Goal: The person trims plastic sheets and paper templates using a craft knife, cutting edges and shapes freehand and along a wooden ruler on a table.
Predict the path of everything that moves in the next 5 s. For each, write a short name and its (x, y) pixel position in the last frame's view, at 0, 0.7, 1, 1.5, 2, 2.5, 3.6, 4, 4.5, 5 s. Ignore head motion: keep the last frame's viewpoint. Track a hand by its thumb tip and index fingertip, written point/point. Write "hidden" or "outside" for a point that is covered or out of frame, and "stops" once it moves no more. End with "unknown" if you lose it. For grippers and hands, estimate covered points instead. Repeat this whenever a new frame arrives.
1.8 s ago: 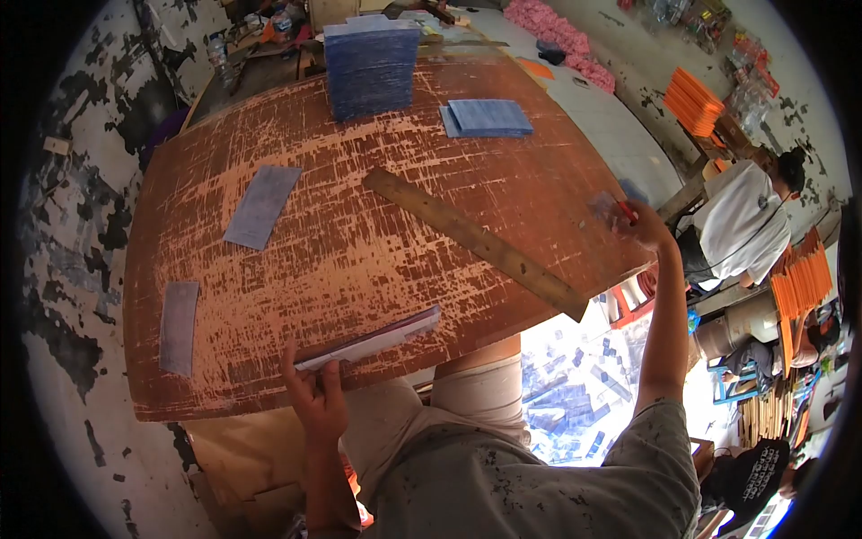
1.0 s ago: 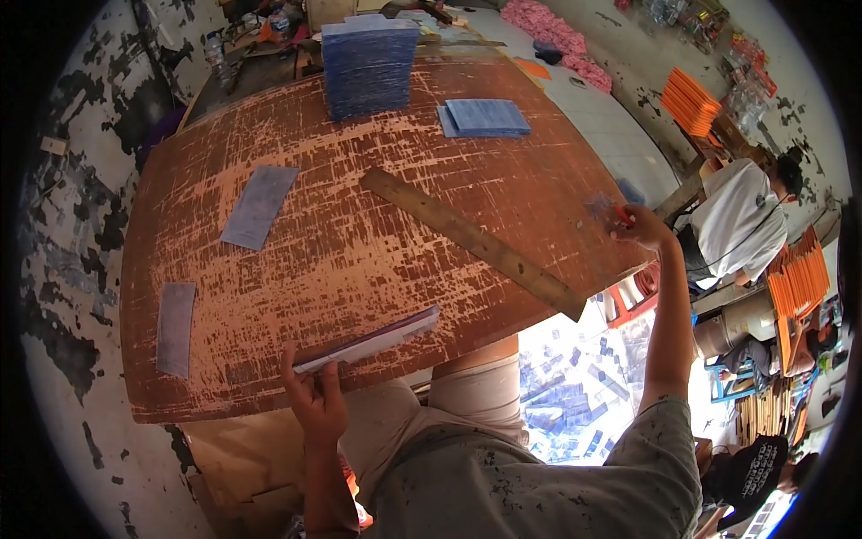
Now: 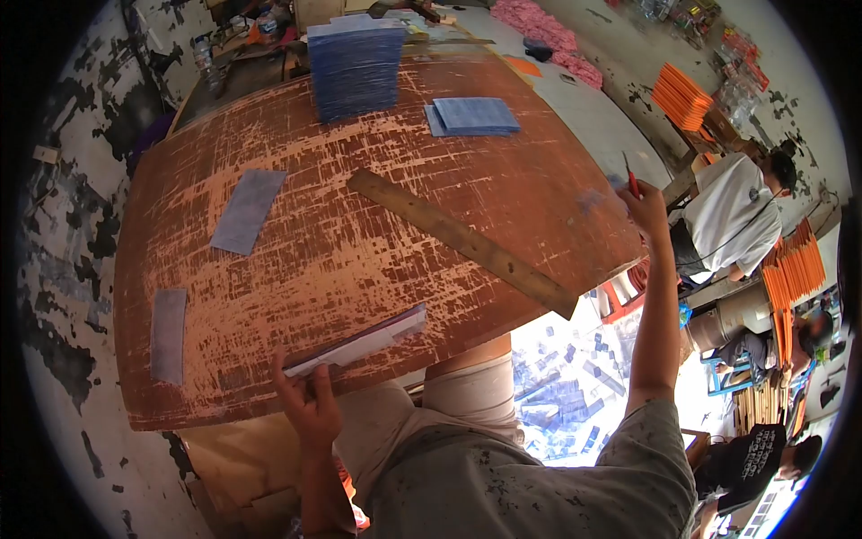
red craft knife: (633, 185) (604, 174) (602, 172) (607, 171) (500, 291) (450, 321) (463, 307) (465, 309) (484, 313) (484, 309)
stack of translucent plastic sheets: (366, 333) (366, 333) (367, 333) (366, 333) (362, 328) (358, 326) (395, 334) (400, 333) (421, 361) (426, 359)
right hand: (617, 190)/(623, 197) (591, 186)/(602, 186) (584, 183)/(601, 189) (587, 175)/(604, 189) (471, 290)/(469, 264) (422, 316)/(417, 288) (424, 306)/(425, 288) (424, 304)/(425, 287) (431, 316)/(434, 292) (433, 312)/(435, 290)

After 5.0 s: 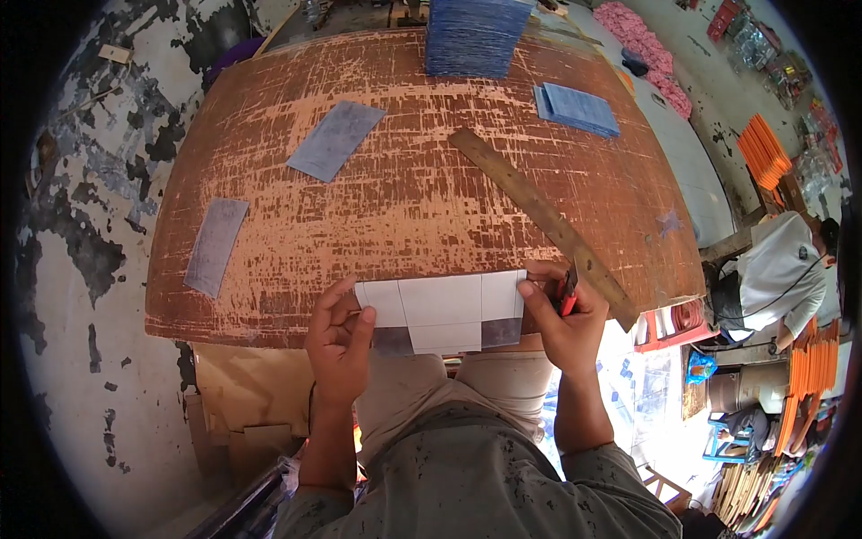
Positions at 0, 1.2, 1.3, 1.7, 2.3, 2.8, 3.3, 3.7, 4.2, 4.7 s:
red craft knife: (570, 296) (520, 245) (515, 240) (484, 226) (479, 245) (484, 266) (485, 270) (486, 268) (531, 268) (505, 266)
white paper template: (442, 306) (438, 283) (436, 277) (424, 267) (422, 269) (421, 269) (423, 267) (421, 265) (423, 264) (439, 259)
stack of translucent plastic sheets: (500, 331) (485, 305) (483, 299) (474, 286) stops
left hand: (368, 311)/(346, 276) (380, 291)/(379, 266) (375, 285)/(375, 260) (372, 276)/(370, 251) (367, 283)/(367, 256) (387, 301)/(394, 266) (415, 300)/(409, 264) (416, 305)/(433, 266) (429, 305)/(436, 267) (430, 302)/(445, 263)
right hand: (520, 286)/(527, 264) (500, 253)/(508, 244) (494, 248)/(505, 240) (481, 240)/(491, 233) (476, 250)/(481, 236) (481, 275)/(474, 237) (479, 277)/(476, 236) (478, 276)/(476, 236) (521, 269)/(529, 257) (523, 274)/(509, 258)

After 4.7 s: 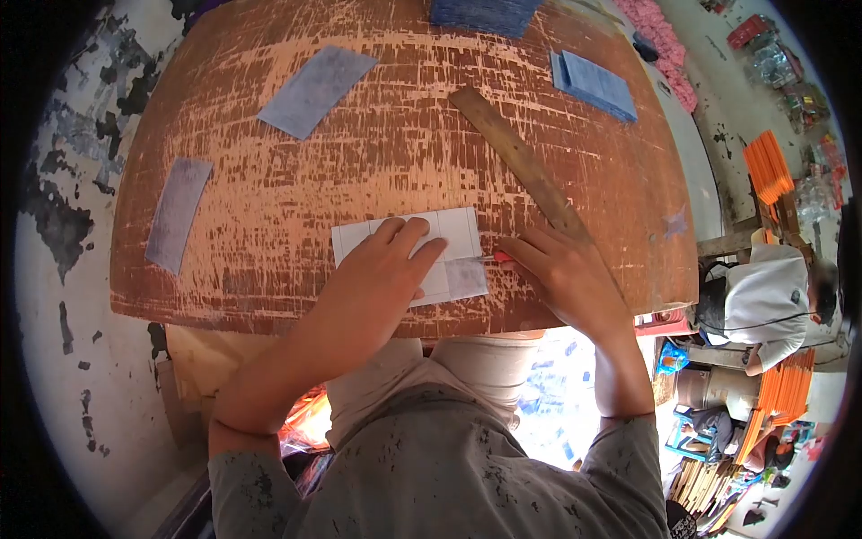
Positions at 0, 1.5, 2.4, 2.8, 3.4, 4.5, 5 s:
red craft knife: (504, 257) (493, 255) (500, 252) (508, 249) (526, 244) (497, 322) (483, 349)
white paper template: (428, 243) (434, 238) (440, 232) stops
right hand: (523, 268)/(510, 248) (513, 263)/(496, 239) (527, 255)/(506, 238) (522, 258)/(510, 237) (539, 254)/(528, 234) (481, 329)/(487, 310) (490, 323)/(455, 329)

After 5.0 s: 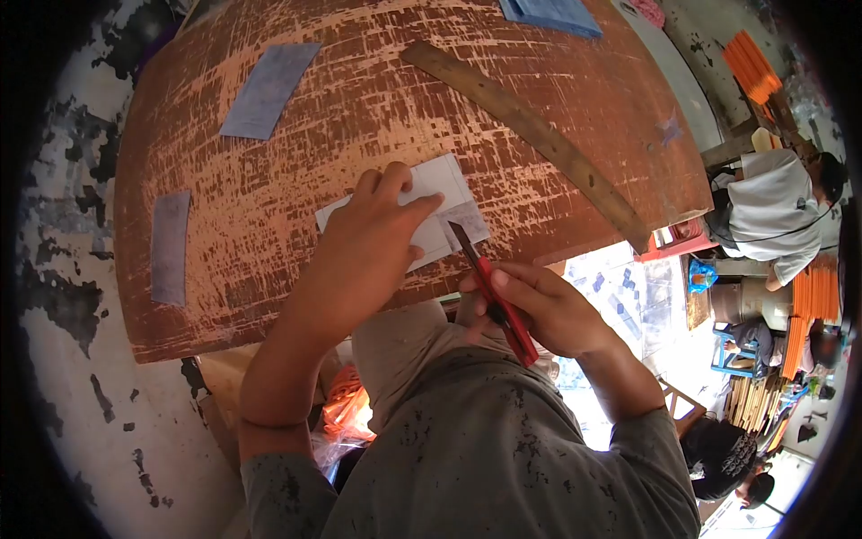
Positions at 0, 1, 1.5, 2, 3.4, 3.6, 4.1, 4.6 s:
red craft knife: (496, 296) (482, 295) (479, 293) (479, 294) (494, 333) (495, 334) (480, 312) (466, 305)
left hand: (413, 252)/(435, 202) (410, 252)/(437, 201) (410, 252)/(435, 200) (412, 251)/(436, 201) (411, 250)/(438, 200) (413, 252)/(438, 200) (413, 250)/(437, 200) (412, 253)/(426, 217)
right hand: (496, 266)/(463, 282) (461, 263)/(455, 284) (457, 259)/(457, 286) (458, 258)/(460, 288) (475, 299)/(474, 322) (477, 305)/(474, 322) (473, 328)/(462, 271) (456, 323)/(456, 260)

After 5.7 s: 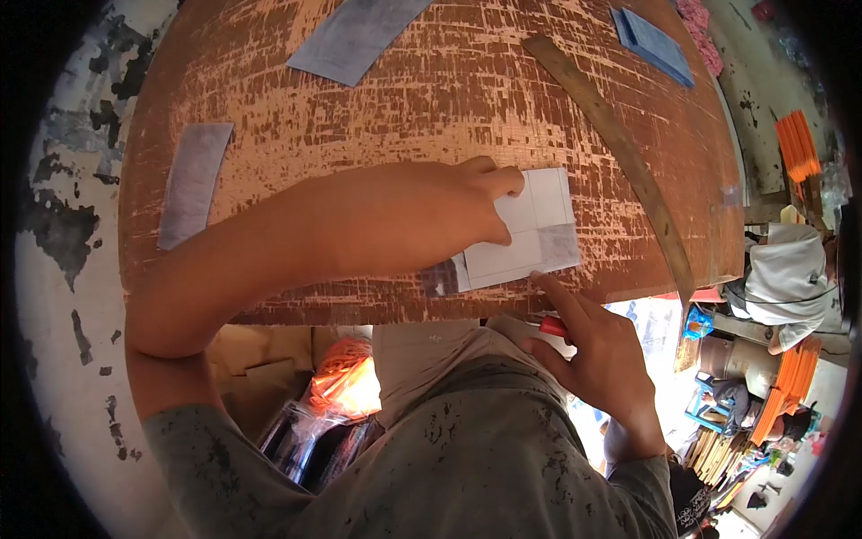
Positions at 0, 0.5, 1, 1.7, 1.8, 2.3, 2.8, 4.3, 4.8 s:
red craft knife: (554, 326) (506, 354) (485, 343) (485, 339) (485, 339) (485, 339) (484, 338) (495, 374) (512, 366)
left hand: (435, 234)/(495, 228) (446, 235)/(497, 229) (445, 236)/(497, 229) (444, 237)/(493, 227) (444, 237)/(493, 227) (455, 236)/(498, 228) (449, 237)/(489, 232) (460, 231)/(498, 231) (449, 231)/(495, 227)
right hand: (529, 343)/(543, 279) (498, 347)/(475, 349) (476, 323)/(461, 335) (476, 317)/(459, 333) (476, 318)/(460, 332) (475, 316)/(455, 329) (476, 313)/(458, 332) (487, 358)/(472, 375) (514, 380)/(495, 365)

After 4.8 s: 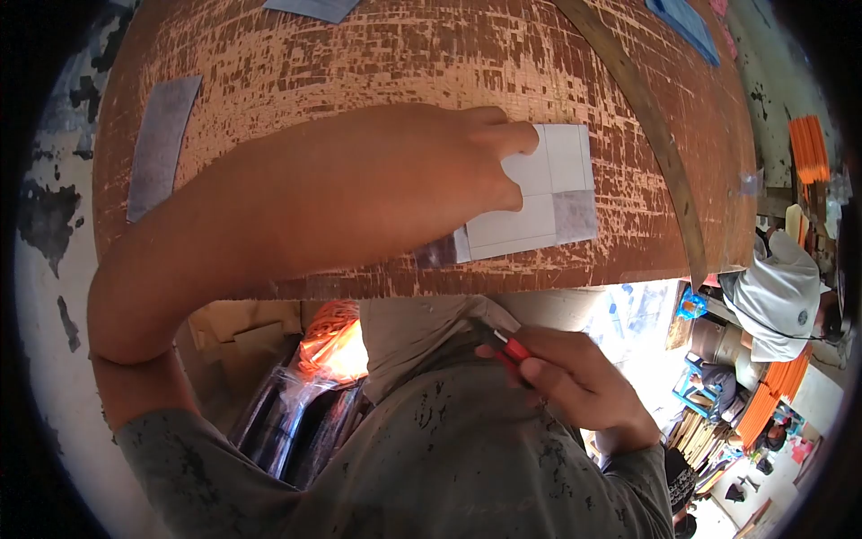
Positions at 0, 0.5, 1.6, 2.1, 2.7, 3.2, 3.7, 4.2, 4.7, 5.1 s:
red craft knife: (515, 353) (510, 226) (474, 209) (494, 202) (515, 199) (528, 200) (608, 241) (621, 330) (638, 323) (635, 313)
white paper template: (532, 186) (511, 179) (526, 143) (529, 146) (488, 187) (488, 189) (497, 158) (347, 84) (313, 91) (313, 91)
stack of translucent plastic sheets: (574, 216) (430, 238) (428, 233) (431, 232) (431, 232) (438, 239) (532, 226) (532, 226) (559, 220) (539, 253)
left hand: (448, 191)/(504, 188) (432, 178)/(491, 157) (452, 178)/(490, 160) (437, 175)/(499, 161) (433, 175)/(505, 159) (446, 178)/(500, 160) (413, 173)/(482, 135) (361, 164)/(338, 89) (475, 268)/(456, 160) (462, 301)/(443, 189)
right hand: (517, 370)/(495, 349) (535, 241)/(522, 206) (518, 234)/(488, 188) (542, 219)/(508, 182) (569, 218)/(534, 179) (581, 219)/(547, 185) (618, 258)/(618, 226) (605, 336)/(613, 310) (612, 332)/(627, 302) (614, 317)/(622, 302)

